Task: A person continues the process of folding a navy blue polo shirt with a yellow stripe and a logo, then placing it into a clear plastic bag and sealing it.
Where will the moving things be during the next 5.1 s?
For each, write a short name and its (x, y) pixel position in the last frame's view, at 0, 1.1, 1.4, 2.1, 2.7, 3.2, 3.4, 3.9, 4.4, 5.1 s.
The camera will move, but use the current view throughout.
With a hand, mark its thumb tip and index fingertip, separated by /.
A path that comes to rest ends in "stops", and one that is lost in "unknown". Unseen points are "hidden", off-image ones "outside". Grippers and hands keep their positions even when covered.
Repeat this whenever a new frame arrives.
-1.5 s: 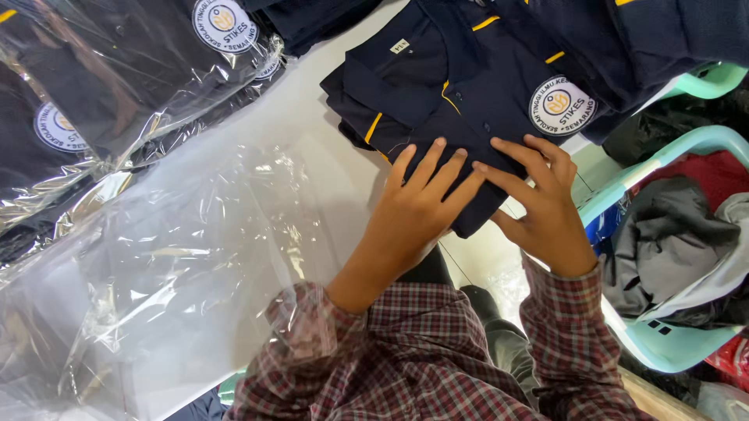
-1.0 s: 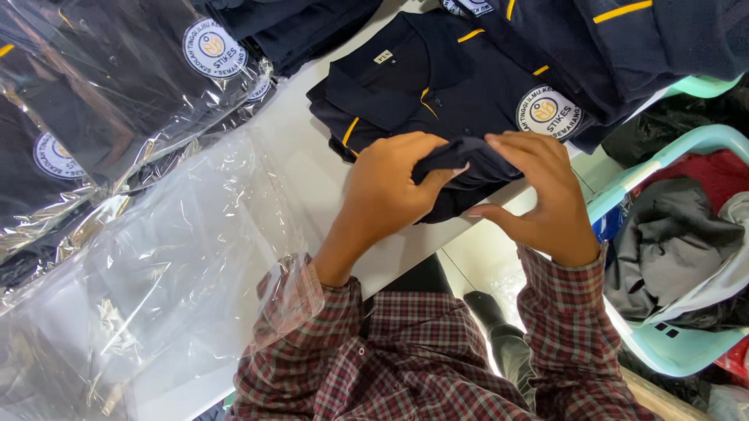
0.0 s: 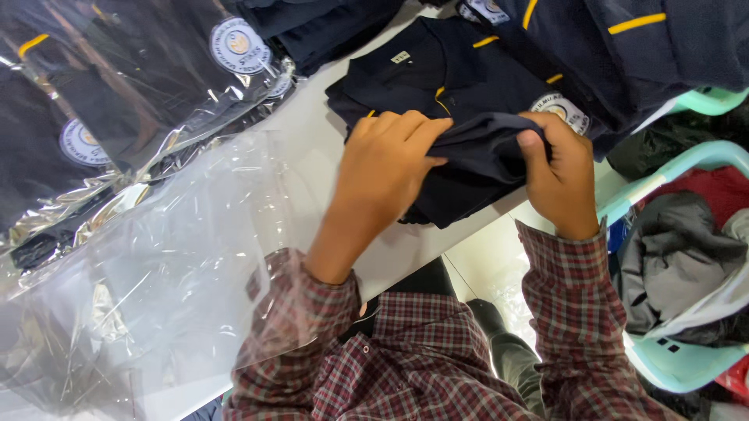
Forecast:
navy polo shirt with logo: (451, 99) (587, 27) (445, 100) (441, 117) (408, 174) (410, 193) (408, 198) (394, 201) (387, 165) (427, 150)
navy trousers with yellow stripe: (456, 187) (460, 118) (403, 167) (398, 173) (324, 148) (319, 138) (315, 141) (298, 140) (306, 137) (373, 173)
left hand: (446, 161)/(448, 129) (421, 179)/(397, 210) (379, 149)/(402, 174) (383, 138)/(383, 148) (390, 187)/(379, 179) (377, 212)/(359, 173) (366, 215)/(364, 187) (363, 203)/(343, 173) (366, 223)/(320, 177) (397, 270)/(378, 195)
right hand: (528, 135)/(515, 130) (568, 109)/(597, 78) (488, 172)/(495, 141) (455, 189)/(458, 161) (493, 190)/(499, 159) (453, 189)/(461, 174) (490, 182)/(466, 183) (435, 204)/(430, 179) (389, 215)/(409, 179) (377, 221)/(405, 158)

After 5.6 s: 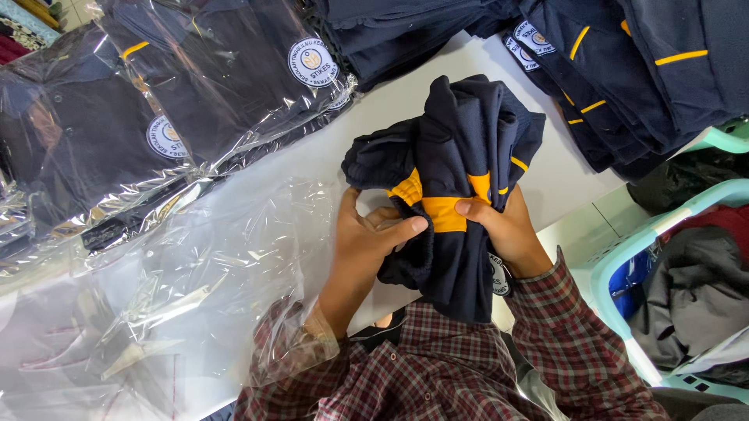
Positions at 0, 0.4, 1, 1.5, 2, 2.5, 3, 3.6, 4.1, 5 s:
navy polo shirt with logo: (513, 158) (485, 155) (507, 144) (501, 188) (451, 144) (452, 171) (495, 128) hidden hidden hidden
navy trousers with yellow stripe: (439, 210) (432, 213) (444, 218) (384, 230) (386, 242) (377, 230) (402, 221) (389, 224) (465, 198) (431, 204)
left hand: (426, 230)/(374, 188) (434, 239)/(375, 171) (438, 282)/(400, 219) (280, 356)/(277, 320) (378, 357)/(299, 269) (370, 240)/(340, 216) (345, 254)/(326, 227) (450, 236)/(446, 208) (550, 238)/(563, 283) (338, 238)/(307, 216)
right hand: (459, 205)/(462, 162) (433, 217)/(449, 168) (444, 241)/(459, 204) (489, 202)/(501, 163) (419, 244)/(420, 204) (414, 194)/(414, 183) (467, 178)/(454, 174) (516, 163)/(482, 166) (645, 126)/(635, 130) (596, 128)/(569, 130)

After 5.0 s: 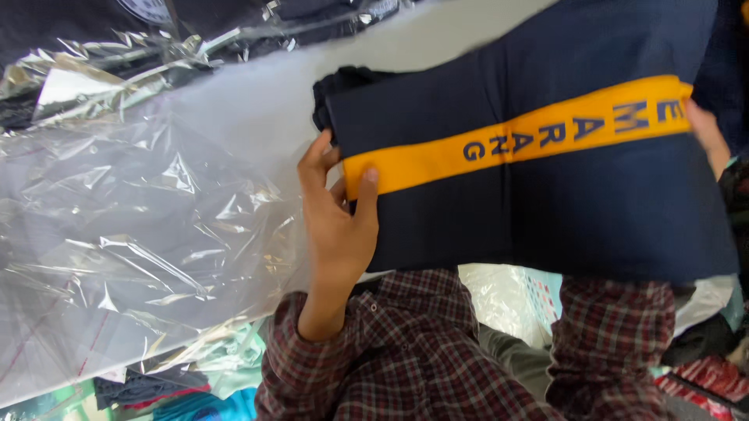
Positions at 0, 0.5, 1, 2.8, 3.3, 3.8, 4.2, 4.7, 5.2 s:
navy polo shirt with logo: hidden hidden (579, 123) (541, 127) (499, 142) (482, 176) (448, 164) (449, 161) (510, 131)
navy trousers with yellow stripe: (509, 158) (522, 153) (476, 161) (534, 268) (534, 268) (534, 268) (534, 268) (383, 83) (467, 151)
left hand: (370, 176)/(330, 140) (411, 144)/(381, 98) (545, 211)/(475, 125) (475, 48)/outside (387, 36)/(420, 11) (408, 127)/(315, 35) (387, 156)/(318, 104) (421, 154)/(341, 99) (436, 176)/(353, 108)
right hand: (684, 109)/(645, 105) (708, 89)/(660, 91) (602, 95)/(567, 73) unknown

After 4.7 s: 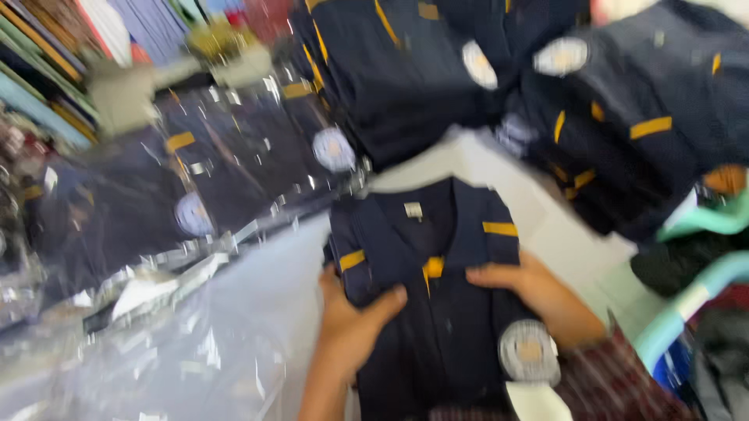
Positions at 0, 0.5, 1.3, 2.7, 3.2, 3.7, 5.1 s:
navy polo shirt with logo: (435, 298) (465, 260) (500, 244) (456, 193) (440, 195) (424, 197) outside
navy trousers with yellow stripe: (335, 251) (380, 277) (447, 285) (468, 305) (453, 305) (439, 305) outside
clear plastic bag: (176, 363) (176, 363) (176, 363) outside outside (190, 322) (94, 356)
left hand: (406, 297)/(338, 272) (408, 309)/(343, 276) (463, 312)/(377, 271) outside outside/(212, 417) outside outside
right hand: (451, 285)/(457, 258) (439, 286)/(461, 231) (477, 287)/(465, 247) (503, 281)/(480, 258) unknown

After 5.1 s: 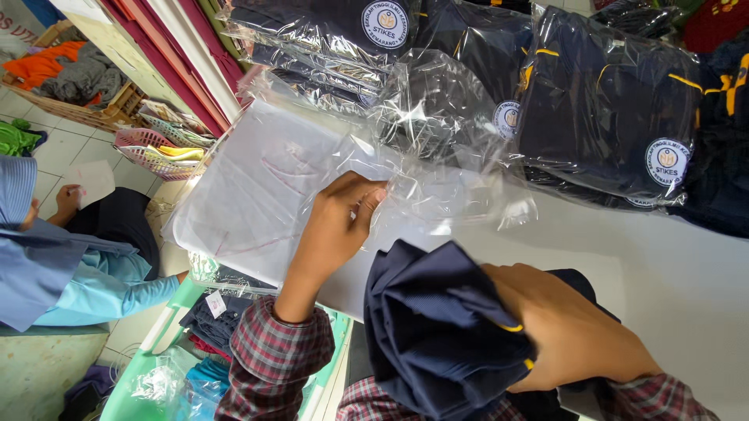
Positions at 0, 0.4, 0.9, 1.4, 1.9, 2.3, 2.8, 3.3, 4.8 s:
navy polo shirt with logo: (456, 327) (437, 337) (456, 296) (505, 278) (508, 284) (443, 346) (441, 305) (426, 297) (431, 239)
navy trousers with yellow stripe: (573, 292) (552, 281) (395, 322) (437, 320) (439, 335) (373, 383) (385, 353) (378, 364) (422, 307)
clear plastic bag: (427, 158) (421, 179) (364, 157) (326, 198) (304, 211) (328, 191) (327, 188) (346, 208) (371, 202)
left hand: (383, 200)/(387, 192) (391, 223)/(352, 226) (316, 187)/(313, 197) (367, 291)/(348, 278) (282, 264)/(281, 256) (355, 226)/(356, 210) (335, 241)/(349, 234) (353, 270)/(370, 264) (401, 284)/(414, 263)
right hand: (475, 377)/(457, 300) (462, 369)/(427, 283) (472, 357)/(457, 246) (515, 341)/(510, 267) (523, 339)/(511, 267) (479, 395)/(440, 295) (460, 349)/(448, 288) (457, 345)/(434, 262) (408, 289)/(416, 256)

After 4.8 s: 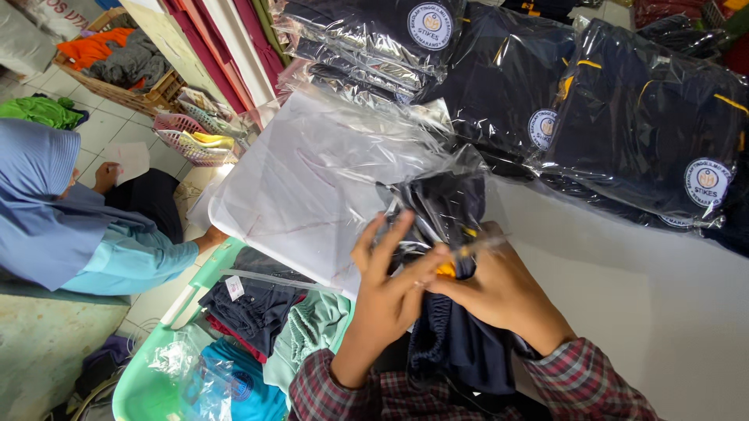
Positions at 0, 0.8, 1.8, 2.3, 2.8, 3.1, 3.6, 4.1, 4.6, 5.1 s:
navy polo shirt with logo: (459, 234) (460, 225) (435, 223) (437, 219) (437, 240) (441, 257) (446, 251) (440, 259) stops
navy trousers with yellow stripe: (445, 298) (435, 279) (412, 271) (412, 265) (400, 258) (346, 264) stops
clear plastic bag: (410, 187) (387, 192) (395, 201) (401, 196) (388, 200) (379, 209) (367, 202) (355, 204) stops
left hand: (427, 273)/(443, 254) (358, 246)/(352, 247) (396, 294)/(406, 286) (396, 296)/(398, 260) (390, 299)/(394, 284) (394, 303)/(398, 297) (399, 298)/(397, 294) (405, 306)/(401, 296) (395, 313)/(396, 303) (390, 317)/(395, 307)
right hand: (432, 281)/(442, 250) (449, 277)/(446, 246) (412, 269)/(444, 219) (412, 264)/(433, 231) (419, 266)/(444, 190) (472, 252)/(480, 197) (424, 294)/(400, 251) (409, 292)/(374, 248) (393, 302)/(357, 251) (355, 287)/(326, 259)

